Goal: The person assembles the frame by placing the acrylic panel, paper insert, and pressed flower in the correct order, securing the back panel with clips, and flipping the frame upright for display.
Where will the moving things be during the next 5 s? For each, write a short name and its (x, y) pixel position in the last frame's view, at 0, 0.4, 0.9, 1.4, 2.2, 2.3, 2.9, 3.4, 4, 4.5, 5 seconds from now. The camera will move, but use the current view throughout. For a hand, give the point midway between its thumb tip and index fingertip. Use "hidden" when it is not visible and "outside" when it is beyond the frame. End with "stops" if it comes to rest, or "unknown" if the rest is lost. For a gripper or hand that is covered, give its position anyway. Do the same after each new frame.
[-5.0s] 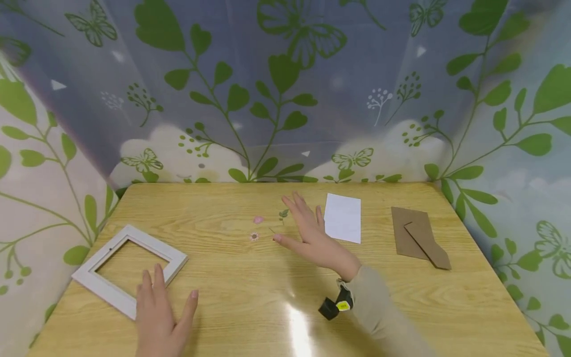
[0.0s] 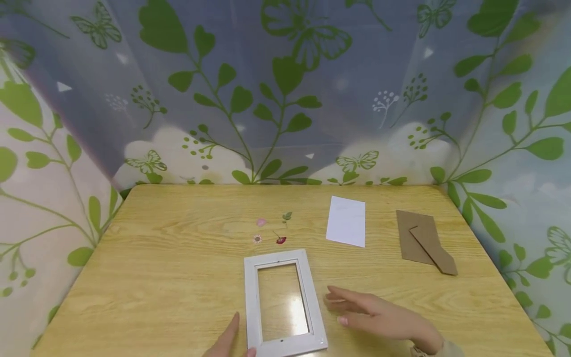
white picture frame: (284, 301) (284, 302) (287, 301) (300, 305) stops
clear acrylic panel: (218, 217) (218, 217) (218, 217) (218, 217) (218, 217) (218, 217) (218, 217) (218, 217) (218, 217) (216, 218) (200, 226)
left hand: (248, 325) (249, 290) (258, 291) (271, 295) (277, 290) (277, 289) (276, 286) (266, 270) (230, 221) (225, 230) (210, 235)
right hand: (330, 295) (316, 279) (308, 288) (321, 294) (322, 262) (320, 262) (319, 268) stops

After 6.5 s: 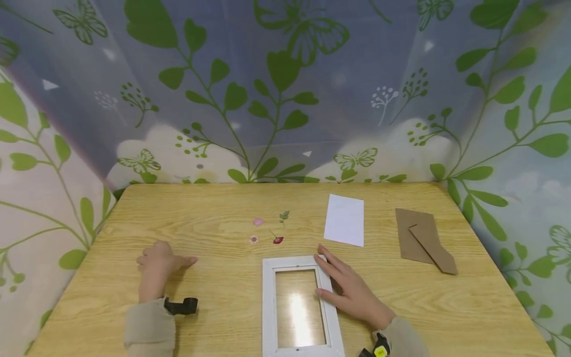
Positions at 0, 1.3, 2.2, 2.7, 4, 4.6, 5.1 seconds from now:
clear acrylic panel: (178, 250) (177, 250) (194, 193) (246, 237) (295, 292) (298, 305) (298, 306)
left hand: (188, 256) (185, 258) (191, 219) (241, 260) (291, 304) (280, 315) (292, 309)

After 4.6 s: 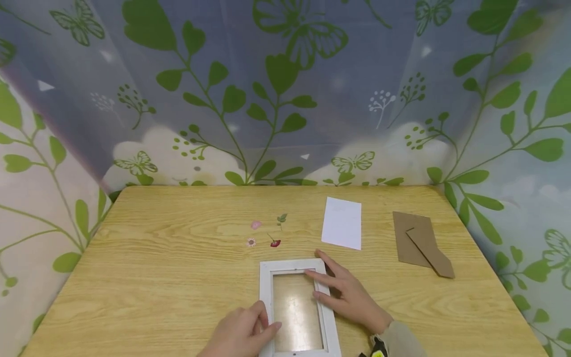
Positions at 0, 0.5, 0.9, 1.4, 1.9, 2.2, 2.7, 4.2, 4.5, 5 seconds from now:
left hand: (277, 319) (289, 313) (289, 311) (290, 313) (290, 310) (293, 311) (301, 315) (288, 301) (283, 294) (249, 240)

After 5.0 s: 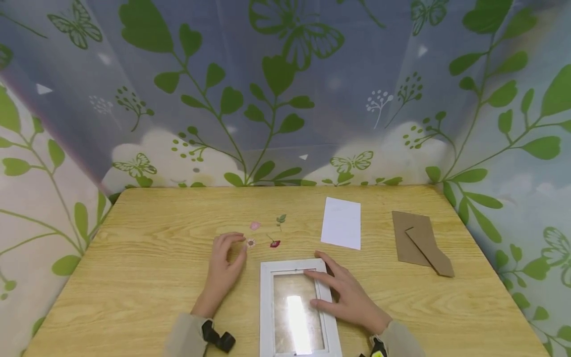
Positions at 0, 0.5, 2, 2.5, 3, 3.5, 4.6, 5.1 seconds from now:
small pink pressed flower with dark center: (251, 243) (251, 243) (252, 245) (253, 245) hidden hidden (287, 293) (287, 291)
left hand: (248, 241) (252, 235) (257, 238) (258, 243) (261, 242) (286, 270) (288, 286) (289, 281)

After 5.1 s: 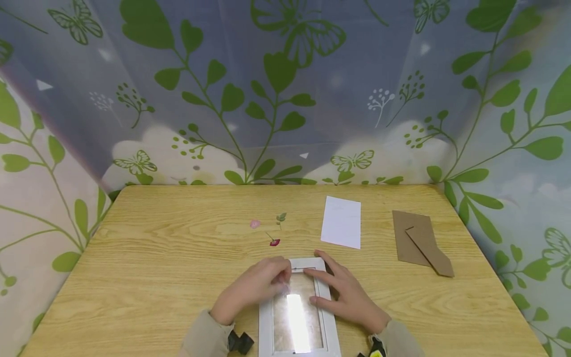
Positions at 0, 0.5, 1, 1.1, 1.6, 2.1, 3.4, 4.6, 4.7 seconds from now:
red pressed flower with stem: (275, 242) (275, 242) (275, 242) (275, 242) (275, 242) (276, 242) (302, 275) (304, 287) (304, 288)
left hand: (288, 279) (286, 283) (285, 259) (281, 249) (273, 233) (274, 237) (295, 273) (304, 282) (303, 285)

